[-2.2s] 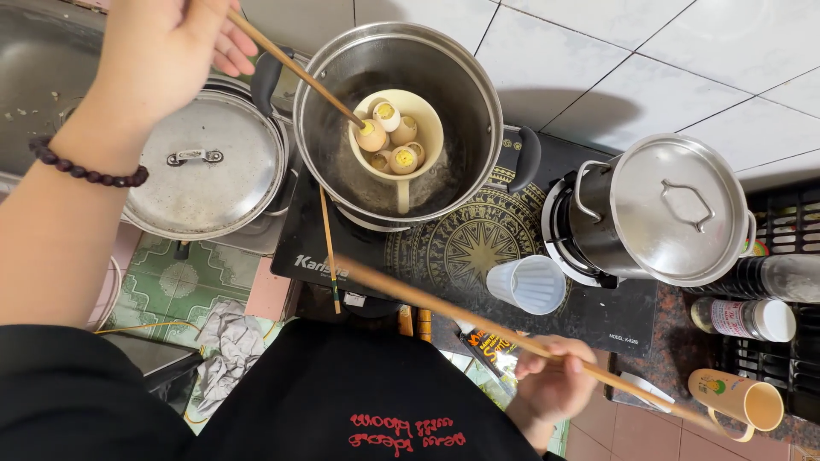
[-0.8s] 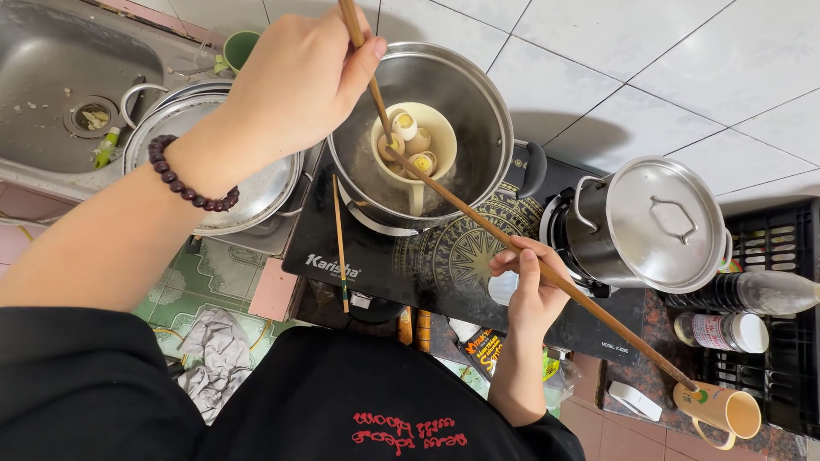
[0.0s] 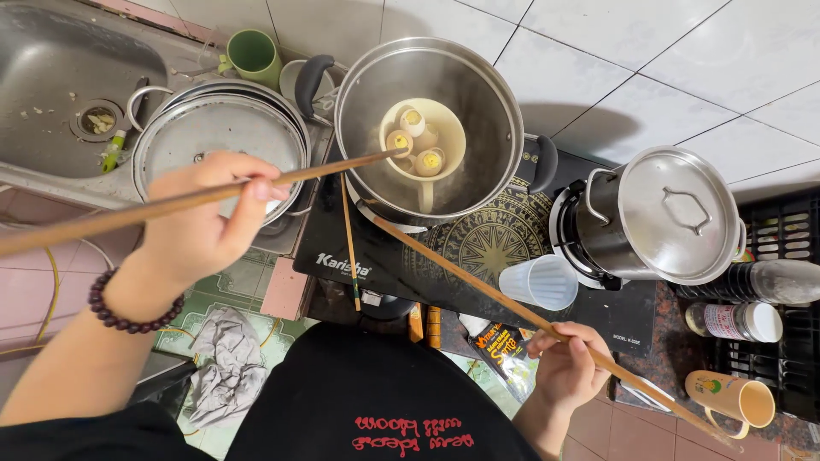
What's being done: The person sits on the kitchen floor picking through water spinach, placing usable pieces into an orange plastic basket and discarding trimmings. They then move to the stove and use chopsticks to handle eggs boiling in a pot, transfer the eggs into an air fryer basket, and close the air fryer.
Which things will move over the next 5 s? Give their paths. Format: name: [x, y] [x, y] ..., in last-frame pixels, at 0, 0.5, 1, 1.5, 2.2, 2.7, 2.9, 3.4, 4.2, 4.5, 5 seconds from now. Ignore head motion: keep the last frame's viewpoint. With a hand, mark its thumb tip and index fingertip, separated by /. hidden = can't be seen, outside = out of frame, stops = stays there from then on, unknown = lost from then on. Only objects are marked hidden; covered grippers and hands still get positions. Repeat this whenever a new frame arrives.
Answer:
long wooden chopstick: [211, 195] [208, 221] [243, 260] [344, 340] [364, 337] [449, 306] [483, 268] [482, 281] [368, 278] [256, 310] [238, 267]
long wooden chopstick: [545, 327] [544, 339] [519, 344] [365, 344] [372, 339] [457, 309] [489, 283] [496, 291] [378, 279] [265, 306] [246, 267]
left hand: [271, 179]/[272, 175] [281, 199]/[279, 195] [212, 302]/[223, 284] [325, 365]/[348, 355] [325, 372]/[335, 358] [444, 343]/[450, 327] [462, 330]/[473, 315] [434, 347]/[437, 334] [362, 402]/[373, 399] [270, 368]/[284, 368] [254, 319]/[267, 322]
right hand: [579, 341]/[560, 325] [569, 351]/[552, 336] [543, 344]/[518, 336] [416, 298]/[379, 298] [415, 293]/[396, 300] [455, 309]/[438, 313] [476, 324]/[451, 326] [465, 338]/[453, 335] [409, 418]/[401, 409] [418, 392]/[412, 386] [408, 375]/[402, 369]

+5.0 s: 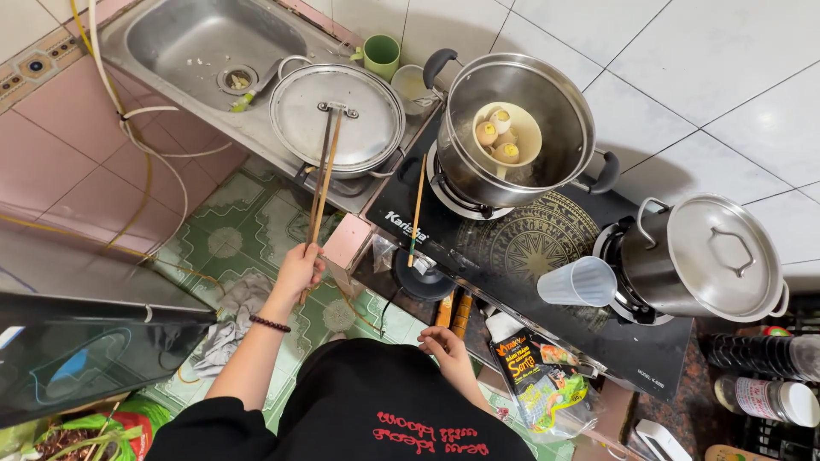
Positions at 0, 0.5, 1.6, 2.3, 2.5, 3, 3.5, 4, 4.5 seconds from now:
long wooden chopstick: [316, 199] [312, 185] [345, 103] [483, 115] [484, 116] [461, 130] [412, 231] [531, 252] [539, 278]
long wooden chopstick: [323, 201] [317, 187] [351, 109] [491, 121] [491, 123] [467, 134] [416, 238] [538, 255] [547, 272]
large aluminium pot lid: [337, 117] [337, 117] [392, 26] [532, 75] [530, 84] [520, 100] [521, 111] stops
left hand: [314, 245]/[322, 254] [314, 232]/[321, 243] [284, 169]/[295, 191] [379, 165]/[380, 190] [383, 162]/[384, 186] [381, 161]/[383, 180] [317, 275]/[324, 281] [501, 286]/[495, 270] [516, 312]/[512, 288]
right hand: [428, 338]/[423, 334] [414, 330]/[410, 326] [425, 329]/[420, 325] [435, 335]/[432, 330] [437, 337]/[433, 332] [438, 340]/[434, 335] [489, 336]/[489, 332] [541, 325]/[549, 321] [488, 340]/[478, 339]

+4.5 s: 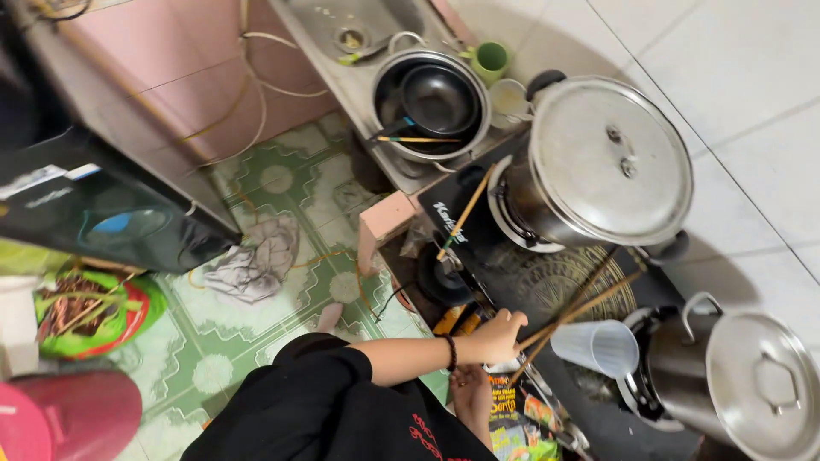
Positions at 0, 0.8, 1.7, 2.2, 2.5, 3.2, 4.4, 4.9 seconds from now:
long wooden chopstick: [559, 320] [518, 295] stops
long wooden chopstick: [570, 315] [543, 314] stops
left hand: [518, 350]/[524, 324] [142, 251]/[141, 247] outside [25, 251]/[10, 259] [35, 256]/[19, 261] [5, 284]/outside outside outside

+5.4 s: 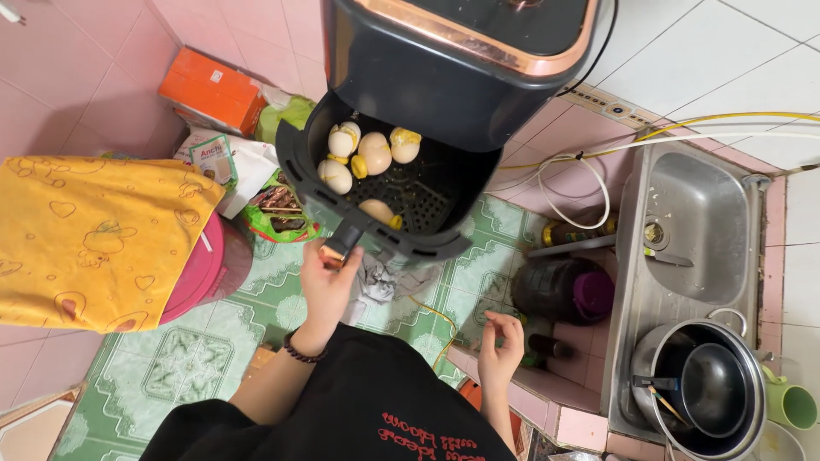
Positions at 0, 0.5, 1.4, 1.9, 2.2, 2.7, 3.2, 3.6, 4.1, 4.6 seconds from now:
short chopstick with green band: outside outside outside outside outside [589, 456] [394, 115] [406, 20] [317, 177] [322, 198]
black air fryer basket: [384, 186] [399, 141] [405, 143] [405, 143] [405, 143] [405, 143] [405, 143] [428, 158] [412, 224] [413, 226]
cracked white egg: [342, 140] [342, 140] [342, 140] [342, 140] [342, 140] [342, 140] [342, 140] [342, 140] [342, 140] [355, 167]
left hand: [359, 252]/[337, 247] [417, 176]/[393, 181] [347, 116]/[324, 14] unknown
right hand: [490, 322]/[487, 316] [501, 341]/[500, 333] [477, 162]/[544, 105] [497, 325]/[519, 319] outside outside [453, 333]/[461, 313] [397, 182]/[408, 191] [383, 300]/[388, 298] [388, 307]/[393, 303]

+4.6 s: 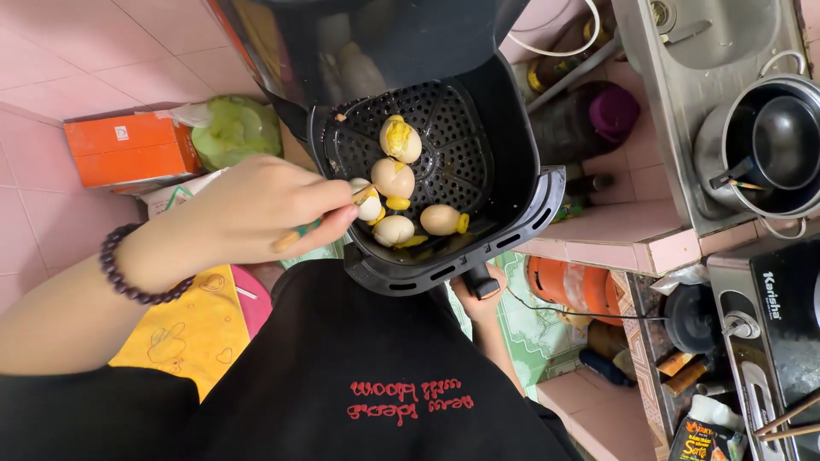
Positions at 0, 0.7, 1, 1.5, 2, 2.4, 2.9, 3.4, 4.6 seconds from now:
short chopstick with green band: [327, 218] [369, 222] [375, 188] [372, 228] [336, 214] [383, 244] [371, 243] [392, 261] [408, 256]
cracked white egg: [365, 200] hidden hidden hidden [397, 164] [416, 146] [450, 145] [473, 177] [473, 177]
cracked pale tan egg: [392, 178] [396, 174] [405, 104] [392, 101] stops
burst egg with exposed yolk: [400, 138] [400, 138] [450, 112] [469, 144] stops
white egg: [393, 230] [393, 230] [393, 230] [393, 230] [393, 230] [397, 181] [380, 191] [412, 201] [411, 197]
left hand: [351, 218]/[331, 215] [390, 214]/[371, 208] [396, 190]/[370, 184] [390, 225]/[345, 212] [385, 208]/[344, 212] [415, 241]/[370, 235] [405, 230]/[360, 231] [407, 258]/[368, 243] [430, 242]/[390, 235]
right hand: [454, 277]/[457, 271] [455, 281]/[458, 277] [454, 282]/[457, 277] [455, 282]/[456, 279] [452, 281]/[455, 276] [452, 282]/[456, 277] [463, 270]/[461, 256] [471, 275]/[468, 257] [469, 272]/[468, 262]

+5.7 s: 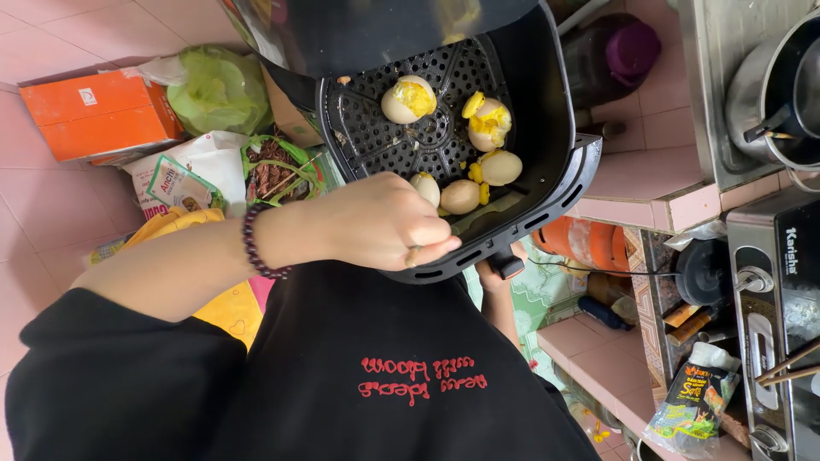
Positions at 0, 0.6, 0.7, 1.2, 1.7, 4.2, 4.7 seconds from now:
short chopstick with green band: [420, 248] [427, 248] [440, 249] [389, 249] [453, 203] hidden hidden
black air fryer basket: [451, 154] [449, 152] [448, 148] [434, 161] [433, 156] [409, 73] [400, 69]
brown egg with yolk cap: [460, 196] [460, 196] [460, 196] [399, 122] [417, 135] hidden hidden
left hand: [450, 246]/[401, 240] [458, 257]/[415, 252] [469, 259]/[429, 252] [423, 234]/[381, 241] [472, 212]/[437, 217] unknown
right hand: [480, 251]/[479, 241] [478, 251]/[479, 240] [477, 251]/[478, 242] [463, 258]/[467, 252] [460, 262]/[463, 257] [410, 118]/[419, 130] [403, 115]/[413, 119]

